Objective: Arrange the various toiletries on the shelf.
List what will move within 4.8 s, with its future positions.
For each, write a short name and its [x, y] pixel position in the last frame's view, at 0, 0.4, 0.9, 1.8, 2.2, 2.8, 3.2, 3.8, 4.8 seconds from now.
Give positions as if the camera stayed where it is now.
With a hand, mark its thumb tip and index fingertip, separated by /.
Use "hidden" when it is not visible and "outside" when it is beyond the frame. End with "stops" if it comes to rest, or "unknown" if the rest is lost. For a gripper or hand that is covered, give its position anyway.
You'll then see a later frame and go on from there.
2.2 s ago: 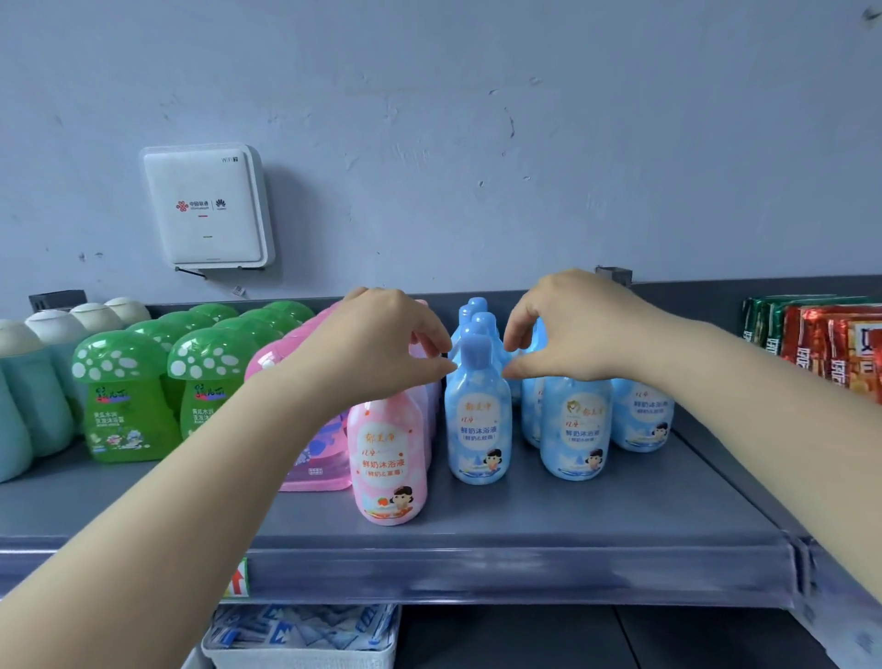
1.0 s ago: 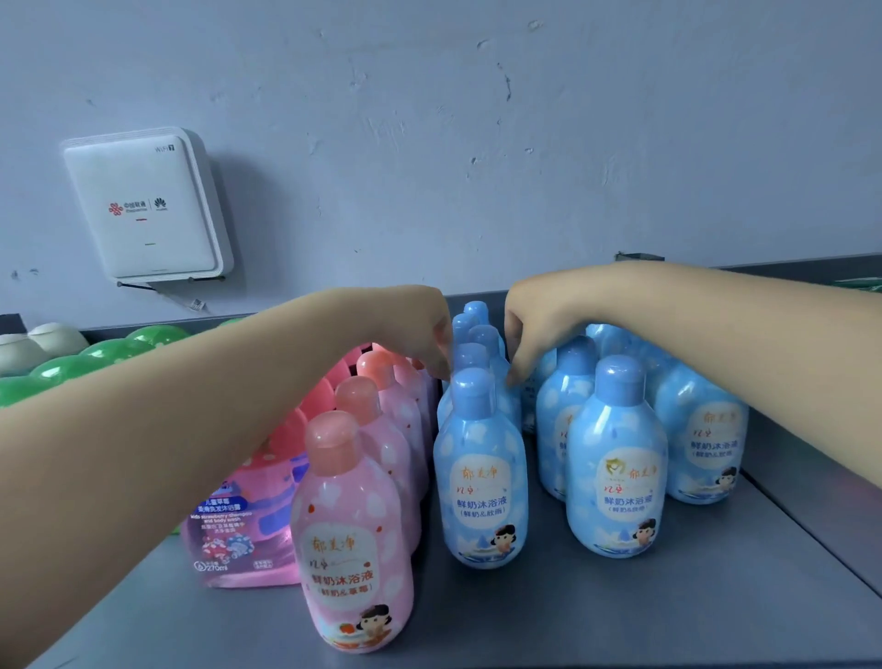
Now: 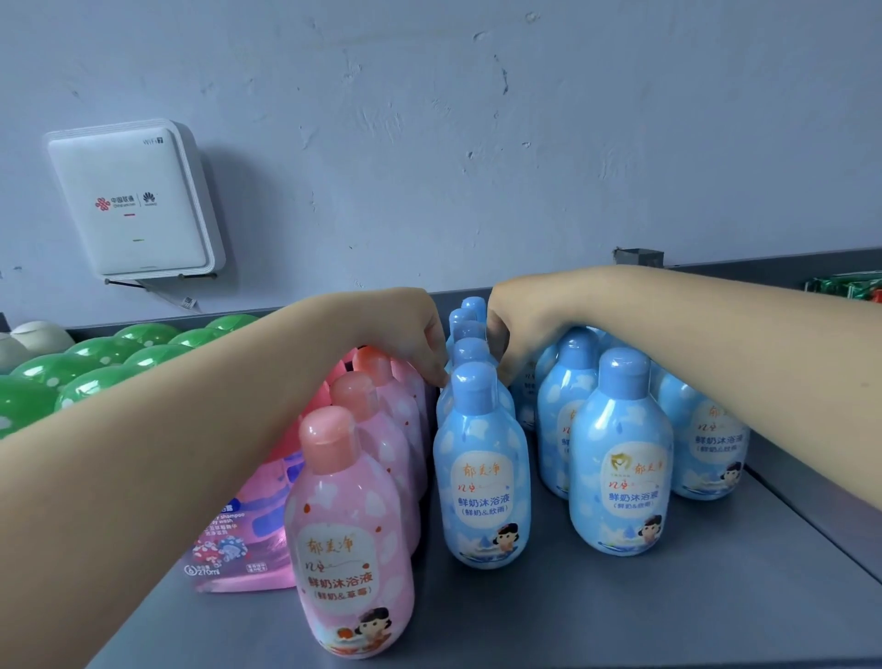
left hand: [449, 380]/[436, 376] [441, 336]/[443, 327] [445, 356]/[429, 355] [452, 355]/[446, 355] [442, 319]/[441, 317] [451, 328]/[447, 334] [456, 330]/[450, 333] [454, 329]/[450, 333] [457, 289]/[445, 297]
right hand: [489, 393]/[505, 368] [493, 356]/[490, 337] [483, 365]/[489, 350] [483, 371]/[494, 348] [499, 335]/[498, 314] [489, 352]/[501, 329] [483, 350]/[497, 328] [483, 350]/[495, 328] [490, 291]/[502, 270]

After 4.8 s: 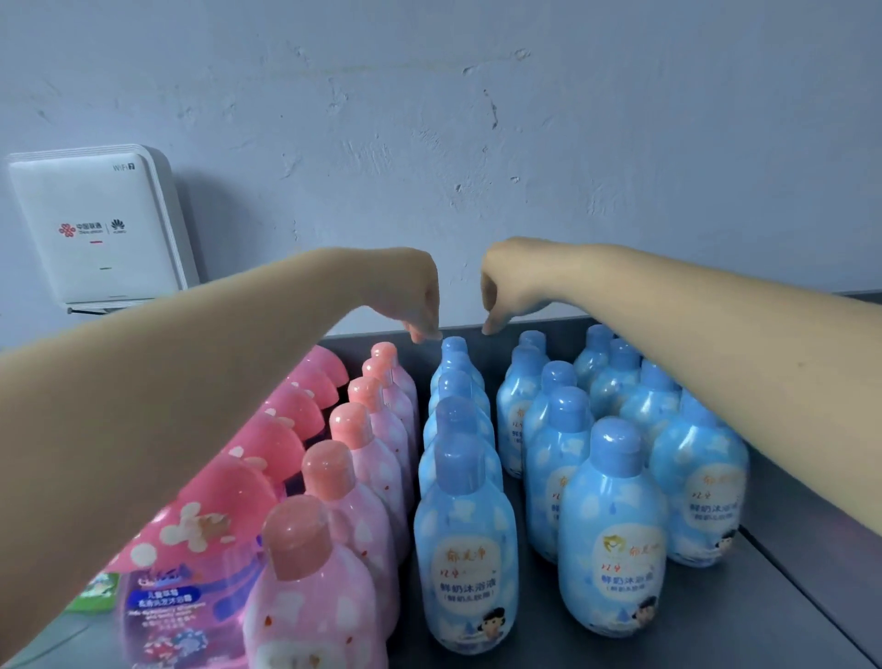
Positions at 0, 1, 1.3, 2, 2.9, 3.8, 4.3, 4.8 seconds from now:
blue body wash bottle: [553, 469] [553, 469] [553, 469] [564, 414] [581, 408] [595, 410] stops
left hand: [443, 332]/[430, 340] [601, 508]/[571, 451] [583, 468]/[567, 436] [551, 454]/[517, 442] [563, 442]/[535, 445] [613, 531]/[565, 494] [602, 520]/[554, 476] [517, 374]/[506, 367]
right hand: [477, 335]/[490, 310] [639, 525]/[625, 475] [649, 497]/[619, 446] [588, 451]/[609, 439] [600, 434]/[589, 402] [629, 536]/[622, 492] [638, 533]/[612, 475] [605, 370]/[603, 350]

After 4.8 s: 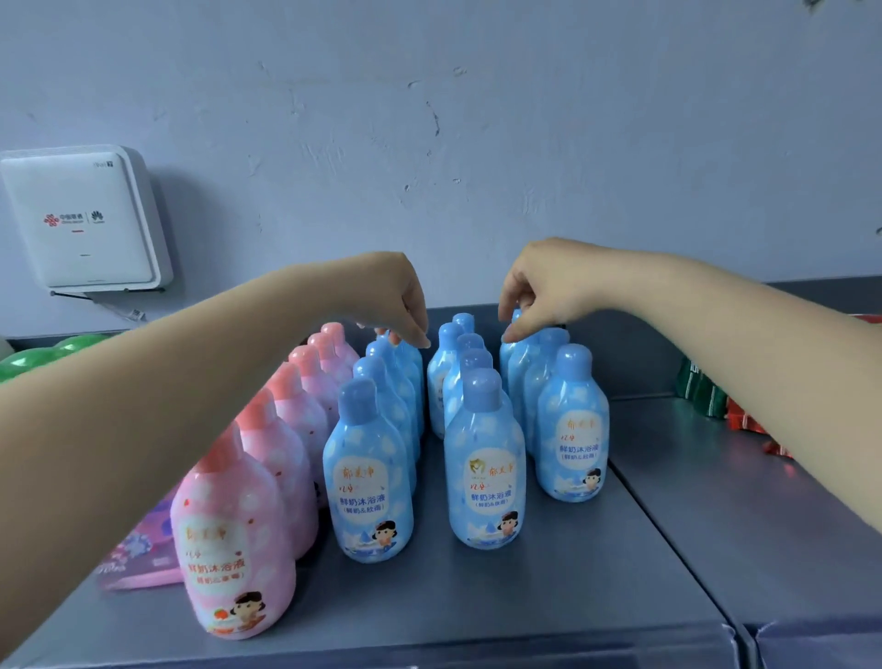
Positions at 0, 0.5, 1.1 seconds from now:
blue body wash bottle: [444, 372] [444, 349] [441, 348]
left hand: [427, 341]/[422, 337] [439, 362]/[429, 357] [451, 366]/[433, 364]
right hand: [496, 337]/[500, 322] [483, 369]/[485, 356] [477, 365]/[488, 357]

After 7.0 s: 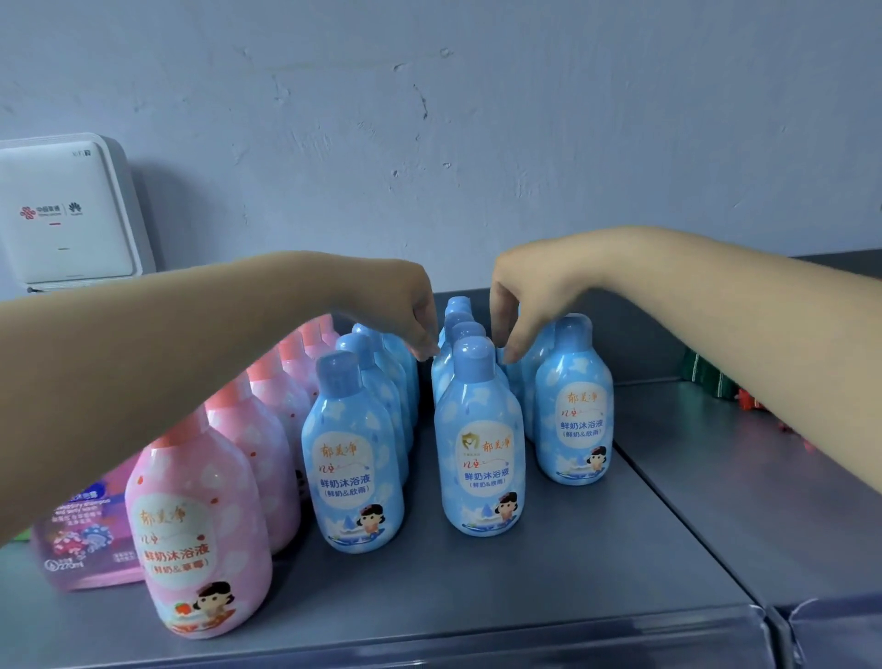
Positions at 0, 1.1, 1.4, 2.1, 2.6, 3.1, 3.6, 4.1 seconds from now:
blue body wash bottle: [466, 335] [461, 337] [463, 335] [485, 360] stops
left hand: [443, 351]/[428, 360] [456, 396]/[425, 389] [460, 395]/[429, 388] [455, 433]/[431, 419] [449, 434]/[423, 420] [446, 406]/[427, 381] [559, 355]/[536, 324] [555, 389]/[535, 375]
right hand: [500, 369]/[501, 353] [476, 387]/[491, 364] [477, 387]/[490, 365] [491, 428]/[500, 405] [479, 425]/[489, 403] [490, 414]/[485, 374] [592, 338]/[583, 310] [590, 391]/[588, 367]

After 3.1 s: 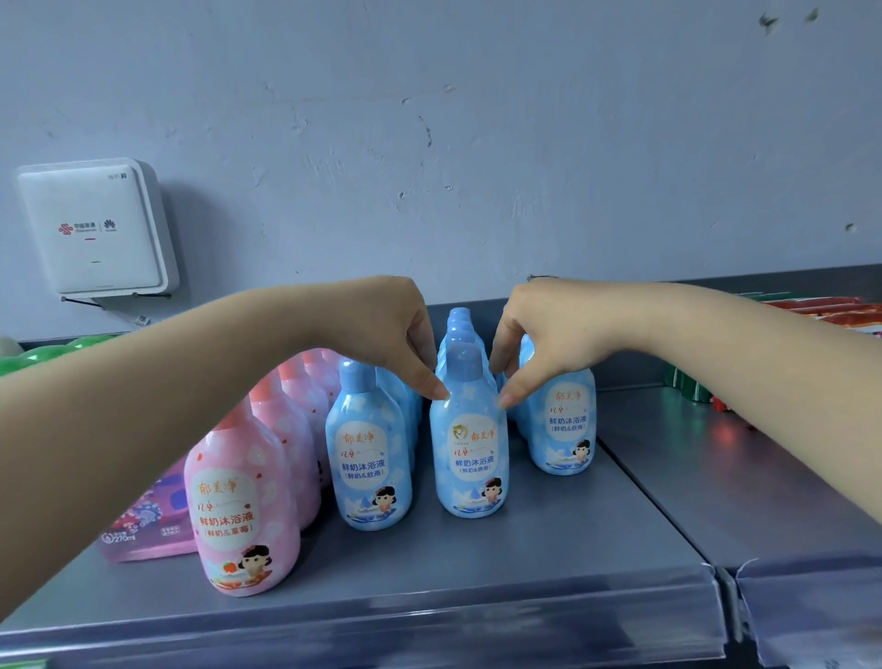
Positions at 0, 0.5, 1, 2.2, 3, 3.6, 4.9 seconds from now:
left hand: [451, 400]/[434, 380] [547, 357]/[528, 332] [545, 388]/[528, 377] [522, 363]/[510, 367] [524, 354]/[513, 361] [548, 379]/[530, 374] [548, 385]/[519, 376]
right hand: [488, 407]/[484, 375] [574, 343]/[568, 319] [575, 390]/[574, 370] [549, 369]/[541, 362] [555, 359]/[546, 348] [574, 385]/[558, 370] [570, 383]/[549, 368]

